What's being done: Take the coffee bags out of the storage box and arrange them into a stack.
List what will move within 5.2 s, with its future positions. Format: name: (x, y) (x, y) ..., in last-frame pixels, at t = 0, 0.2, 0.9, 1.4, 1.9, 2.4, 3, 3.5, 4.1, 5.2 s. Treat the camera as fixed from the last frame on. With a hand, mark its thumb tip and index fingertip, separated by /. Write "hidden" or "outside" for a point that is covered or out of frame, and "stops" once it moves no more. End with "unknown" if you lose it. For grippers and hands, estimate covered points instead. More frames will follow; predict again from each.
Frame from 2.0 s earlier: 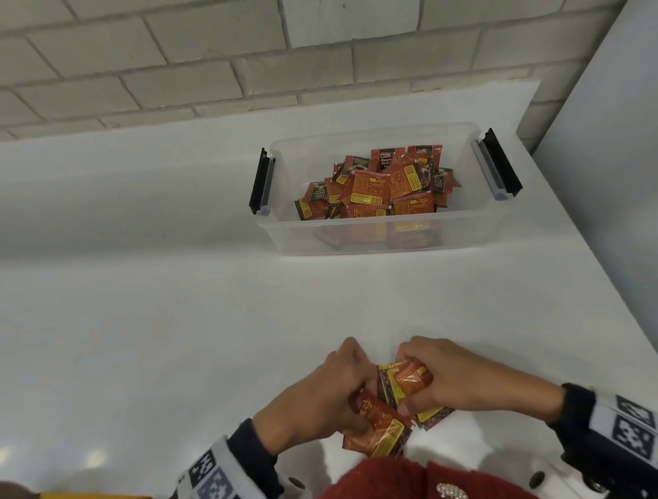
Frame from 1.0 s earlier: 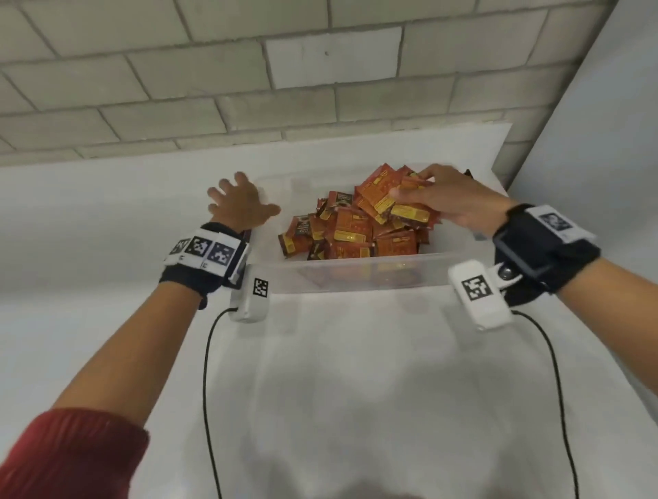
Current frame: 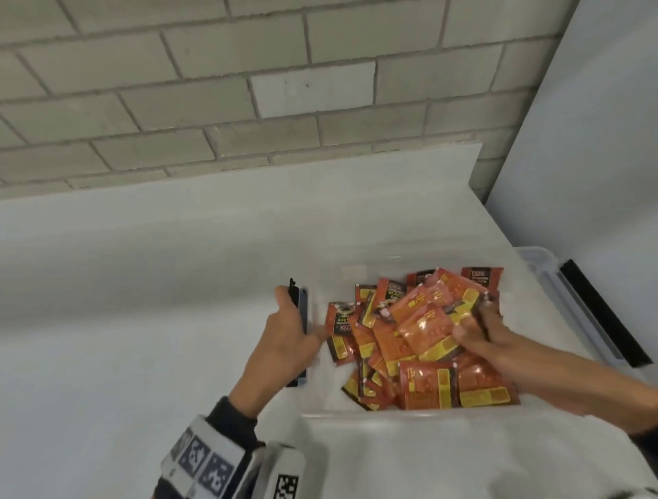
transparent storage box with black latches: (447, 334) (449, 344) (448, 343) (449, 353) (449, 352) (455, 356) (449, 352) stops
pile of red coffee bags: (413, 348) (406, 354) (403, 351) (402, 357) (396, 355) (394, 358) (388, 356) (380, 353) (380, 352) (385, 344)
left hand: (324, 321)/(303, 301) (328, 329)/(305, 307) (333, 326)/(305, 304) (332, 330)/(307, 301) (330, 328)/(305, 300) (336, 327)/(310, 300) (333, 326)/(308, 299) (335, 325)/(310, 300) (361, 384)/(368, 277) (528, 275)/(533, 258)
right hand: (446, 322)/(463, 286) (439, 348)/(437, 305) (432, 333)/(438, 309) (410, 296)/(405, 297) (405, 330)/(410, 307) (422, 337)/(421, 328) (406, 255)/(381, 282) (405, 315)/(384, 325) (376, 416)/(387, 360) (527, 302)/(546, 250)

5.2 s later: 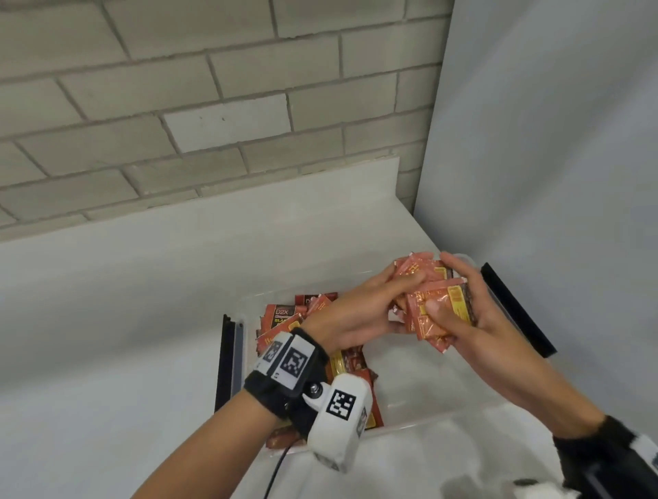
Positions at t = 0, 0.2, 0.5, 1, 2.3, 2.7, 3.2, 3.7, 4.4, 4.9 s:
stack of red coffee bags: (434, 298) (433, 300) (439, 298) (422, 299) (430, 299) (434, 293) (446, 302) (478, 289) (489, 316) (477, 320)
left hand: (429, 275)/(436, 259) (439, 281)/(447, 256) (446, 312)/(464, 293) (428, 304)/(441, 269) (414, 281)/(426, 272) (404, 277)/(410, 270) (433, 290)/(436, 278) (478, 335)/(504, 224) (494, 353)/(526, 268) (487, 357)/(506, 289)
right hand: (429, 300)/(440, 251) (434, 291)/(430, 273) (450, 282)/(445, 276) (436, 311)/(432, 292) (451, 301)/(435, 287) (459, 294)/(443, 273) (469, 305)/(450, 277) (447, 286)/(484, 240) (480, 332)/(437, 310) (448, 318)/(433, 289)

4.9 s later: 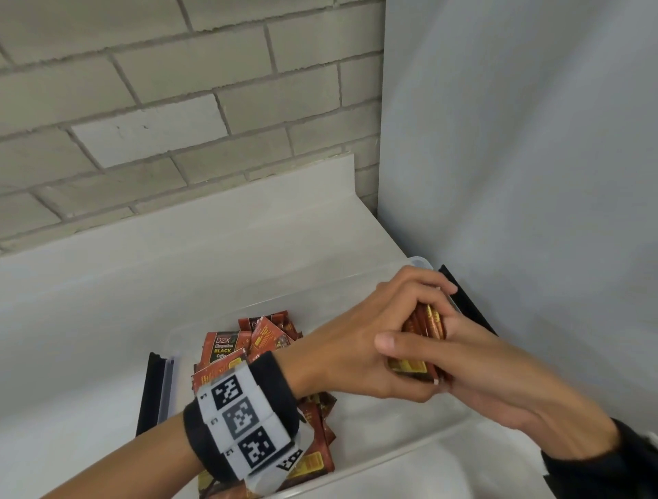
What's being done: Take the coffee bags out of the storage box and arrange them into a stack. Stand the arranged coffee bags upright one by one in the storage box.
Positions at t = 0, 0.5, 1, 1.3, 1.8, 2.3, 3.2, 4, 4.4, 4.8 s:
stack of red coffee bags: (419, 342) (432, 333) (450, 327) (459, 328) (458, 336) (460, 312) (478, 296) (475, 300) (459, 309) (464, 313)
red coffee bag: hidden hidden (413, 324) (409, 306) (416, 322) (402, 321) (390, 306) (392, 310) (384, 303) (384, 303)
left hand: (437, 379)/(451, 302) (438, 374)/(466, 281) (409, 316)/(415, 255) (396, 303)/(407, 282) (385, 297)/(403, 304) (390, 313)/(407, 290) (388, 292)/(401, 290) (391, 293)/(398, 286) (423, 256)/(421, 271) (411, 285)/(420, 265)
right hand: (381, 347)/(366, 311) (400, 348)/(397, 333) (423, 334)/(405, 296) (483, 310)/(410, 293) (419, 320)/(407, 313) (416, 329)/(417, 275) (466, 281)/(454, 248) (458, 278)/(452, 256) (445, 295)/(431, 264) (453, 282)/(421, 269)

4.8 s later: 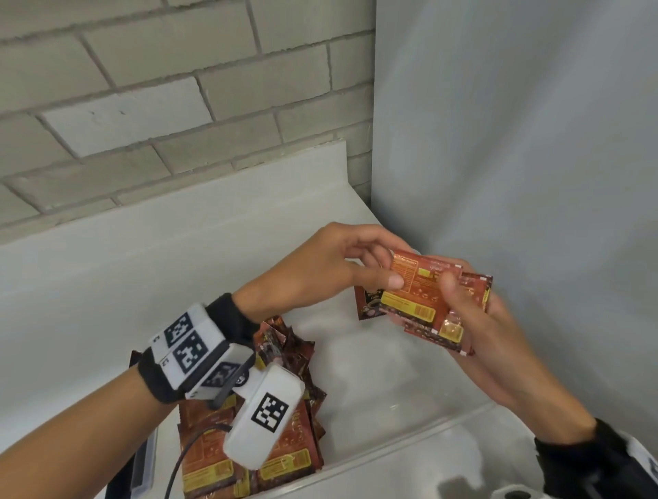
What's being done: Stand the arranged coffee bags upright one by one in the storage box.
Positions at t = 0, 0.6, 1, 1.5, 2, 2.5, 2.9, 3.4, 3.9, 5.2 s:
stack of red coffee bags: (454, 309) (449, 320) (463, 305) (475, 296) (474, 298) (469, 298) (460, 301) (459, 309) (446, 311) (479, 301)
red coffee bag: (416, 289) (410, 310) (403, 312) (382, 300) (382, 301) (383, 300) (378, 298) (378, 298) (378, 298) hidden
red coffee bag: hidden hidden hidden hidden hidden hidden hidden (419, 297) (414, 278) (382, 297)
left hand: (401, 280)/(410, 259) (372, 264)/(407, 254) (384, 294)/(399, 277) (373, 283)/(397, 291) (373, 292)/(392, 299) (372, 286)/(378, 289) (401, 265)/(399, 267) (413, 291)/(414, 260) (399, 275)/(409, 266) (373, 288)/(398, 291)
right hand: (443, 278)/(412, 262) (422, 301)/(402, 274) (429, 302)/(424, 257) (473, 266)/(459, 246) (478, 260)/(457, 245) (496, 264)/(447, 248) (464, 286)/(435, 255) (431, 289)/(415, 260) (499, 265)/(407, 262) (472, 268)/(462, 242)

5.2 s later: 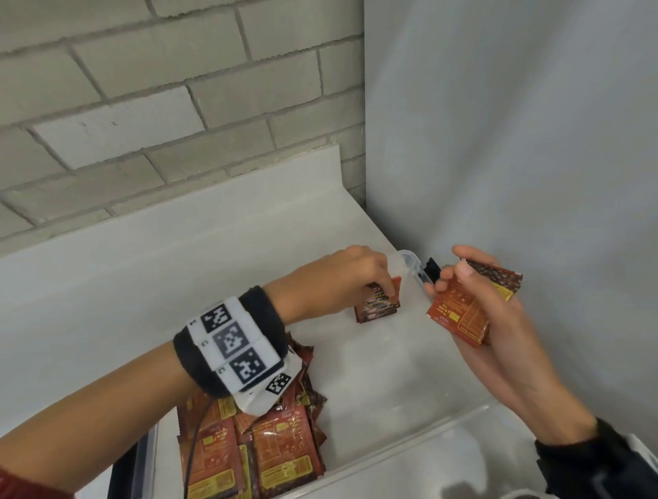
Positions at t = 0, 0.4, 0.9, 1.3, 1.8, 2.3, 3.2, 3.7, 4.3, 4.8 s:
stack of red coffee bags: (474, 301) (472, 302) (469, 302) (461, 306) (468, 301) (458, 308) (466, 302) (485, 296) (482, 299) (468, 296)
red coffee bag: hidden hidden hidden hidden (432, 302) (421, 276) (414, 305) (385, 300) stops
left hand: (370, 291)/(394, 293) (368, 293)/(388, 300) (357, 296)/(373, 297) (363, 289)/(374, 293) (423, 286)/(417, 287) (399, 281)/(401, 270) (405, 308)/(409, 274) (374, 300)/(400, 294) (366, 291)/(386, 298) (364, 295)/(377, 301)
right hand: (466, 269)/(456, 243) (469, 269)/(453, 245) (466, 265)/(446, 248) (467, 283)/(435, 251) (447, 277)/(430, 250) (482, 261)/(421, 252) (426, 307)/(424, 258) (459, 275)/(464, 241) (466, 272)/(459, 243) (467, 275)/(445, 246)

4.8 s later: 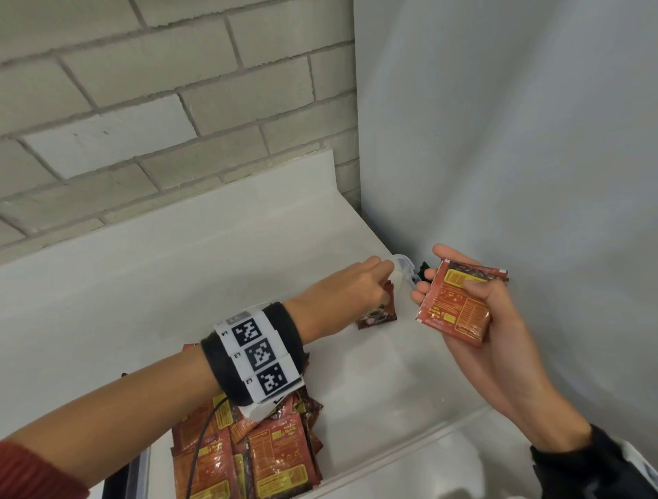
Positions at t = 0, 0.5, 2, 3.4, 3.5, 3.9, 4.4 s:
stack of red coffee bags: (461, 300) (460, 298) (470, 302) (462, 299) (461, 299) (447, 297) (429, 289)
red coffee bag: hidden (430, 298) (416, 291) (377, 307) (377, 307) (377, 324) (377, 324)
left hand: (359, 300)/(371, 306) (394, 276)/(391, 287) (388, 283)/(386, 285) (363, 298)/(385, 303) (361, 297)/(376, 303) (372, 299)/(373, 300) (404, 267)/(411, 285)
right hand: (459, 280)/(437, 250) (441, 282)/(428, 252) (434, 291)/(427, 259) (455, 281)/(433, 280) (454, 285)/(430, 278) (442, 282)/(428, 269) (424, 304)/(410, 283)

